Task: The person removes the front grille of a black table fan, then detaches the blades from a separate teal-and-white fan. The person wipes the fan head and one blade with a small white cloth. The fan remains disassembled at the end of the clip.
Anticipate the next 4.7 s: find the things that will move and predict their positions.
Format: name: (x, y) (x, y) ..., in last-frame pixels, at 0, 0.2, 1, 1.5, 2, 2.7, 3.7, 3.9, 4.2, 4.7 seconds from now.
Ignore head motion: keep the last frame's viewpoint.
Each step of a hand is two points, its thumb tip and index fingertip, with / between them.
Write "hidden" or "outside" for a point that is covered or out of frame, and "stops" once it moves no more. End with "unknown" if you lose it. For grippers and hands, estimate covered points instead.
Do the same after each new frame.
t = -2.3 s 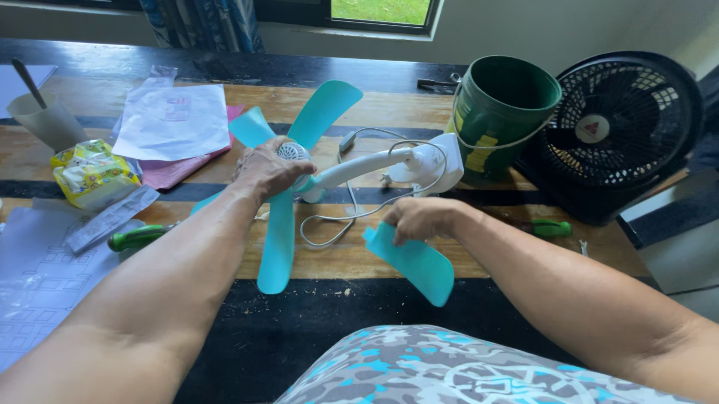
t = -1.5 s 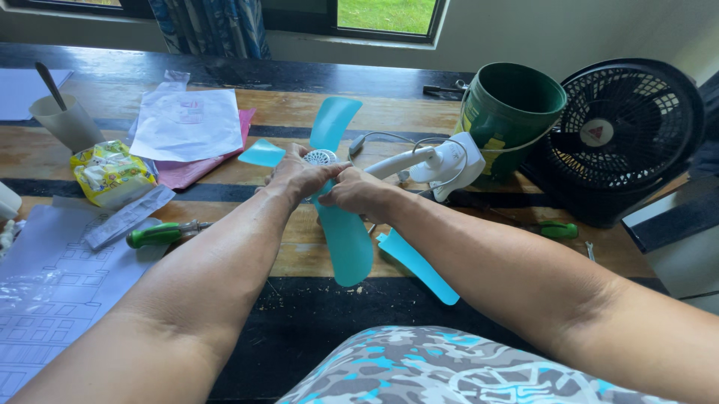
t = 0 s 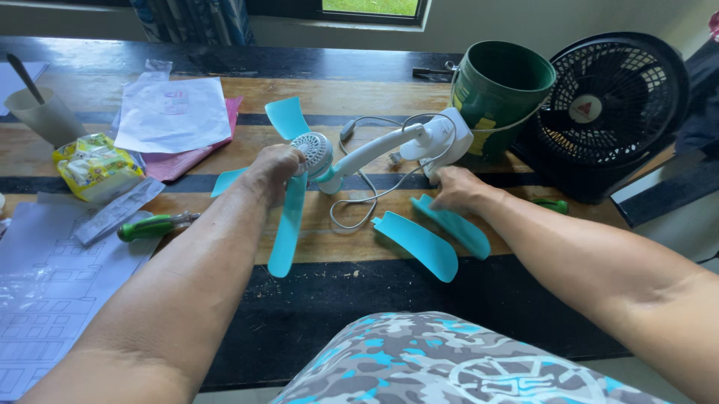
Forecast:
teal-and-white clip fan body: (357, 160) (349, 160) (365, 155) (367, 154) (368, 154) (344, 150) (346, 155) (343, 155) (353, 154) (360, 149)
teal fan blade: (455, 227) (420, 213) stops
teal fan blade: (286, 228) (293, 229) (316, 233) (319, 235) (315, 234) (344, 232) (377, 261) (371, 261) stops
teal fan blade: (229, 182) (222, 193) (230, 199) (235, 204) hidden hidden (275, 222) (290, 224) (307, 230) (319, 237)
teal fan blade: (286, 117) (274, 123) (273, 134) (271, 136) (270, 139) (247, 130) (224, 170) (219, 183) hidden hidden
left hand: (304, 157)/(306, 158) (305, 162)/(308, 162) (347, 158)/(317, 170) (348, 162)/(306, 171) (344, 162)/(313, 174) (321, 146)/(279, 157) (300, 160)/(293, 170) (303, 164)/(296, 175) (292, 169)/(290, 185) (340, 172)/(296, 139)
right hand: (431, 209)/(435, 180) (350, 175)/(360, 179) (314, 180)/(326, 190) (328, 182)/(331, 185) (325, 180)/(327, 184) (344, 187)/(345, 199) (382, 230)/(381, 215) (333, 184)/(341, 193) (307, 182)/(312, 194) (303, 182)/(321, 196)

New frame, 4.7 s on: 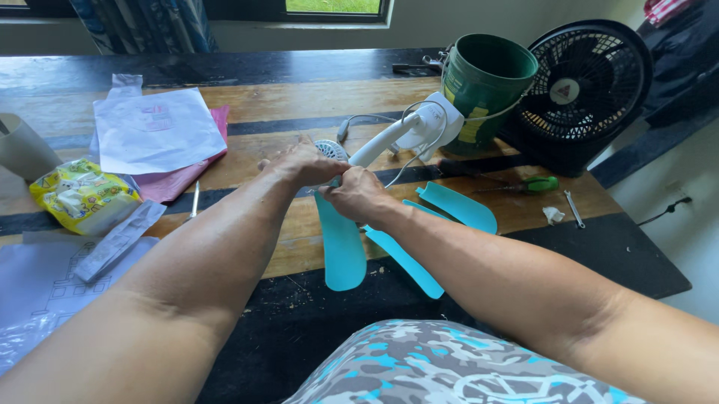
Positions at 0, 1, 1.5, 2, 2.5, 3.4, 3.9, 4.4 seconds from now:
teal-and-white clip fan body: (371, 150) (375, 147) (380, 144) (340, 145) (337, 153) (347, 149) (356, 143) (327, 144)
teal fan blade: (342, 241) (351, 230) (356, 230) (382, 237) (462, 226) hidden hidden (441, 231)
teal fan blade: hidden hidden hidden hidden (267, 192) (325, 229) (350, 229) (355, 242)
left hand: (356, 175)/(303, 146) (362, 159)/(311, 146) (365, 158)/(321, 153) (323, 148)/(273, 134) (328, 140)/(318, 154) (311, 132)/(319, 159) (347, 153)/(287, 155) (310, 141)/(248, 136)
right hand: (320, 188)/(337, 200) (336, 178)/(342, 182) (338, 181)/(348, 184) (363, 187)/(372, 195) (447, 206)/(435, 198) (324, 174)/(332, 195) (315, 184)/(320, 188) (315, 197)/(327, 202)

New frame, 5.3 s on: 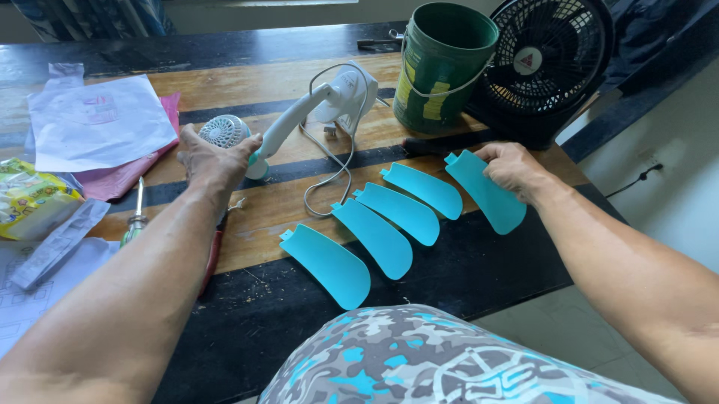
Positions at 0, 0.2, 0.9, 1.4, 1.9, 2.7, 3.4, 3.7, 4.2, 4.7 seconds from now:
teal-and-white clip fan body: (281, 129) (279, 133) (279, 133) (279, 133) (279, 133) (279, 133) (279, 133) (279, 133) (279, 133) (302, 137)
teal fan blade: (328, 266) (328, 266) (336, 286) (332, 287) (326, 284) (324, 283) (319, 284) (323, 287) (323, 289) (329, 284)
teal fan blade: (488, 192) (487, 193) (451, 194) (462, 195) (462, 195) (448, 193) (457, 195) (460, 194) (456, 195) (459, 184)
slim green-handled screwdriver: (499, 165) (499, 165) (499, 165) (516, 168) (509, 171) stops
left hand: (264, 143)/(184, 127) (268, 180)/(197, 151) (341, 266)/(303, 240) (330, 268)/(274, 260) (339, 270)/(283, 256) (346, 275)/(288, 258) (345, 276)/(289, 259) (338, 266)/(284, 257) (311, 248)/(252, 239) (283, 145)/(226, 150)
right hand: (484, 172)/(470, 161) (479, 177)/(474, 164) (449, 171)/(435, 158) (524, 171)/(524, 169) (493, 192)/(496, 181) (449, 219)/(462, 185) (468, 201)/(479, 187) (471, 200)/(481, 187) (472, 193)/(483, 183) (470, 189)/(484, 176)

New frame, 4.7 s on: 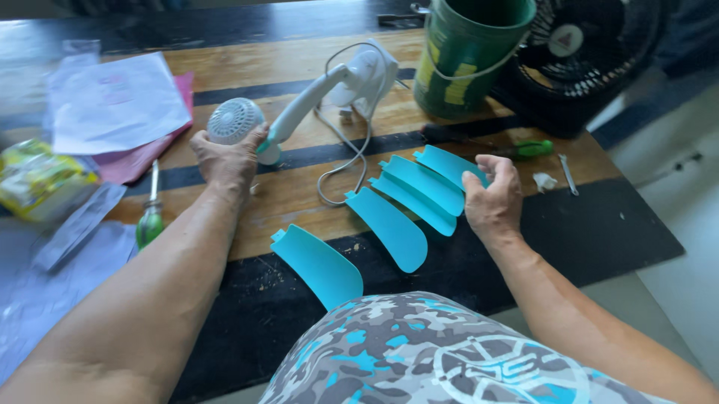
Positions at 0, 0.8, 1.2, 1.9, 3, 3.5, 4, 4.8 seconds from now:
teal-and-white clip fan body: (292, 117) (323, 102) (309, 96) (319, 103) (280, 112) (267, 121) (273, 130) (154, 147)
teal fan blade: (453, 167) hidden hidden hidden (436, 184) stops
left hand: (268, 125)/(209, 131) (319, 133)/(265, 63) (302, 164)/(276, 98) (280, 143)/(306, 125) (262, 138)/(248, 124) (251, 155)/(223, 141) (247, 163)/(216, 143) (147, 171)/(107, 163)
right hand: (467, 172)/(482, 158) (337, 75)/(305, 90) (327, 66)/(288, 78) (339, 65)/(293, 84) (288, 106)/(272, 115) (337, 95)/(339, 104) (361, 51)/(377, 42) (368, 36)/(377, 35)

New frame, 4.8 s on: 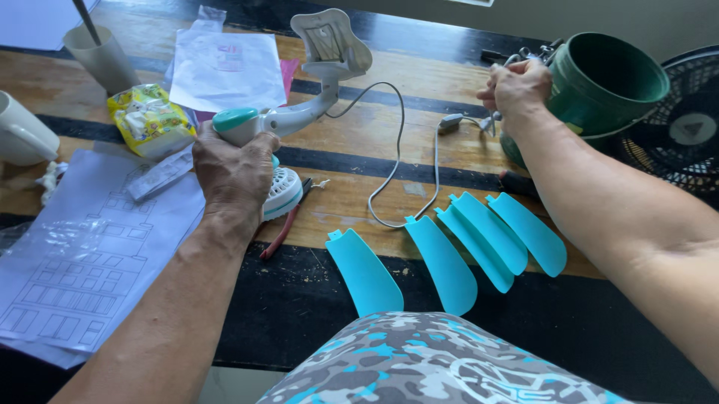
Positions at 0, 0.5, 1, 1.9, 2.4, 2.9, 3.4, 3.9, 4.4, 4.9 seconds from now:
teal-and-white clip fan body: (290, 118) (287, 125) (291, 136) (390, 137) (403, 127) (412, 131) (403, 128) (388, 121) (393, 131) (413, 140)
small white cloth: (635, 262) (635, 262) (635, 262) (635, 262) (635, 262) (635, 262) (635, 262) (635, 262) (635, 262) (646, 249)
left hand: (276, 137)/(248, 121) (272, 142)/(250, 132) (264, 141)/(261, 145) (373, 129)/(375, 142) (385, 111)/(381, 121) (394, 113)/(391, 120) (383, 110)/(385, 119) (357, 103)/(375, 114) (352, 127)/(387, 134) (390, 144)/(402, 150)
right hand: (495, 67)/(504, 68) (428, 178)/(453, 187) (461, 130)/(458, 140) (391, 223)/(431, 136) (495, 136)/(442, 182) (489, 135)/(440, 167) (436, 197)/(476, 109) (472, 137)/(432, 186) (527, 200)/(524, 197) (625, 245)/(636, 242)

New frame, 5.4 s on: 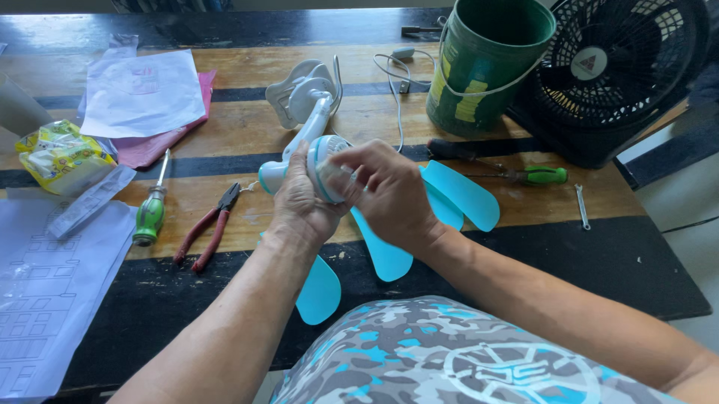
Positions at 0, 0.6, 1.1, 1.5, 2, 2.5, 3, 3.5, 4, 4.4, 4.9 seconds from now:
teal-and-white clip fan body: (303, 140) (295, 141) (308, 140) (306, 140) (310, 143) (293, 147) (286, 143) stops
small white cloth: (334, 177) (307, 135) (304, 163) (318, 159) (359, 152) (367, 156) (351, 147) (351, 156) (348, 155) (346, 154) (345, 163)
left hand: (299, 137)/(325, 145) (307, 145)/(317, 157) (328, 157)/(304, 161) (326, 159)/(314, 163) (323, 158)/(311, 175) (319, 173)/(284, 188) (373, 143)/(371, 153) (368, 149)/(376, 151) (368, 152)/(375, 151) (370, 171)/(370, 158) (374, 169)/(372, 170)
right hand: (340, 172)/(344, 155) (330, 136)/(336, 134) (337, 166)/(346, 163) (348, 163)/(351, 163) (394, 153)/(385, 155) (401, 156)/(394, 153) (391, 138)/(388, 148) (393, 148)/(392, 152) (387, 144)/(380, 159) (380, 152)/(377, 159) (385, 136)/(377, 149)

